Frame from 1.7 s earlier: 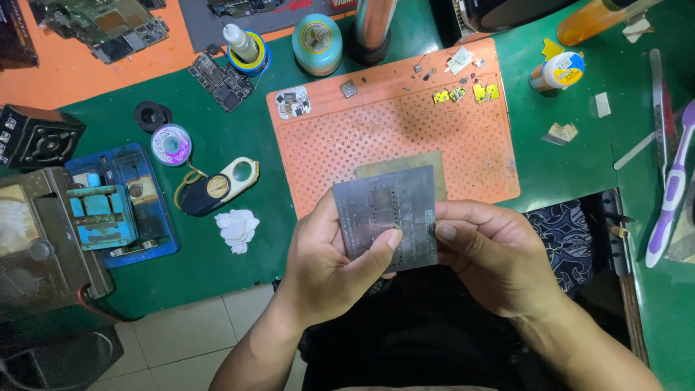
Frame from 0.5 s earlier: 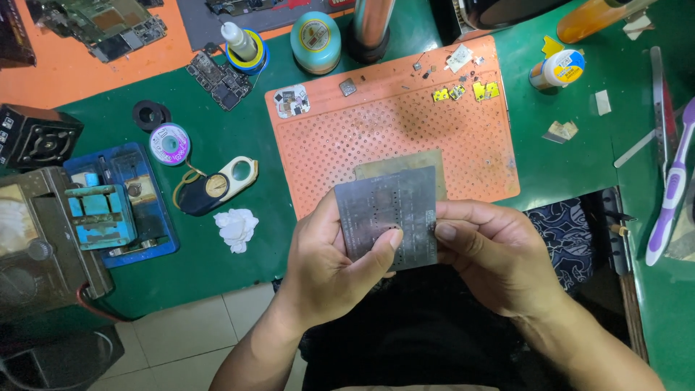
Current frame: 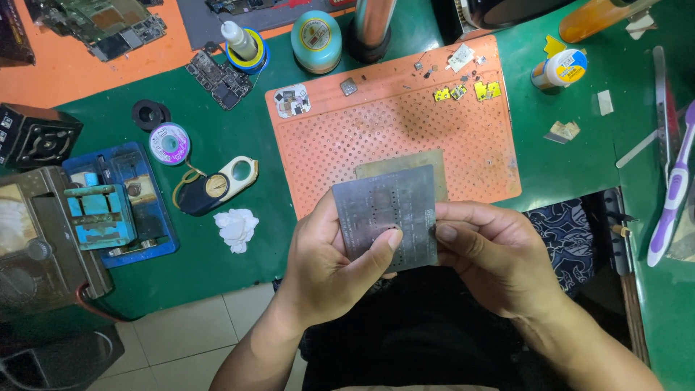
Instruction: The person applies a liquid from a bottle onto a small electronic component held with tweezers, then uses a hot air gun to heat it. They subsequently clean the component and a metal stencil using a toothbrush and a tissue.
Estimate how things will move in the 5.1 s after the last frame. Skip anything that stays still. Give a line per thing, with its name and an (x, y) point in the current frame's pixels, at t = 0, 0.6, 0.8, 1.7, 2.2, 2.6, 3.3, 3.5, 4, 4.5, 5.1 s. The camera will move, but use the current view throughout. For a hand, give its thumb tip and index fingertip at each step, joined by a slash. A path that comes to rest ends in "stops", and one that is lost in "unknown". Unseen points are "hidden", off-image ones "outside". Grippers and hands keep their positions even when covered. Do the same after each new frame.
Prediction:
perforated metal reballing stencil: (387, 220) (387, 219) (387, 219) (387, 219) (385, 221) (358, 221) (388, 223) stops
left hand: (397, 237)/(387, 201) (397, 235)/(388, 200) (397, 235)/(388, 199) (397, 236)/(383, 199) (395, 238)/(382, 199) (368, 236)/(354, 207) (395, 239)/(387, 201) stops

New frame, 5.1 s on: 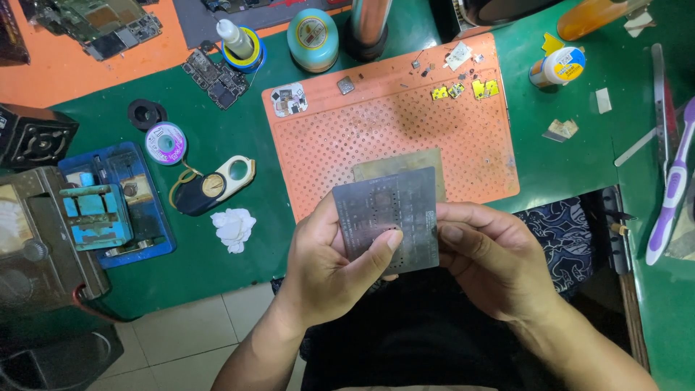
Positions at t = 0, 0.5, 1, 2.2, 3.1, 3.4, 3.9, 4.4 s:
perforated metal reballing stencil: (389, 222) (389, 222) (392, 222) (392, 223) (394, 225) (399, 231) (395, 226) (395, 226)
left hand: (395, 237)/(388, 200) (395, 238)/(389, 199) (400, 238)/(395, 202) (401, 239)/(394, 204) (398, 239)/(387, 214) (401, 242)/(389, 231) (400, 239)/(387, 211) (400, 240)/(382, 221)

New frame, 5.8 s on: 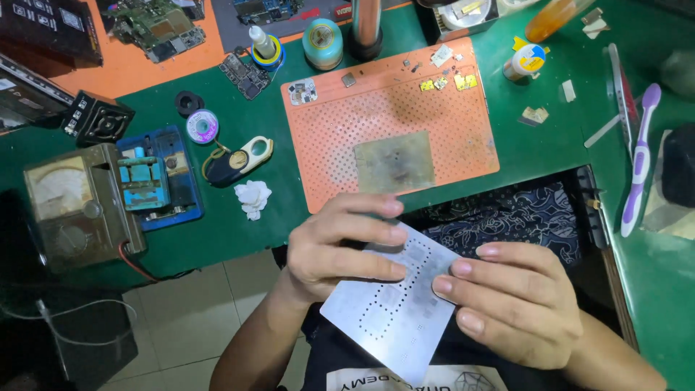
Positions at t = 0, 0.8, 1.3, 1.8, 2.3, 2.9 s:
perforated metal reballing stencil: (395, 303) outside outside (400, 327) (387, 262) (379, 159)
tiny dark square IC chip: hidden hidden outside (430, 315) hidden hidden
left hand: (388, 274)/(402, 265) outside outside (387, 316)/(398, 314) (382, 250)/(385, 253) (372, 179)/(352, 125)
right hand: (467, 312)/(464, 313) (522, 383)/outside (515, 365)/(539, 375) (470, 311)/(482, 315) (416, 246)/(412, 248) (403, 172)/(418, 183)

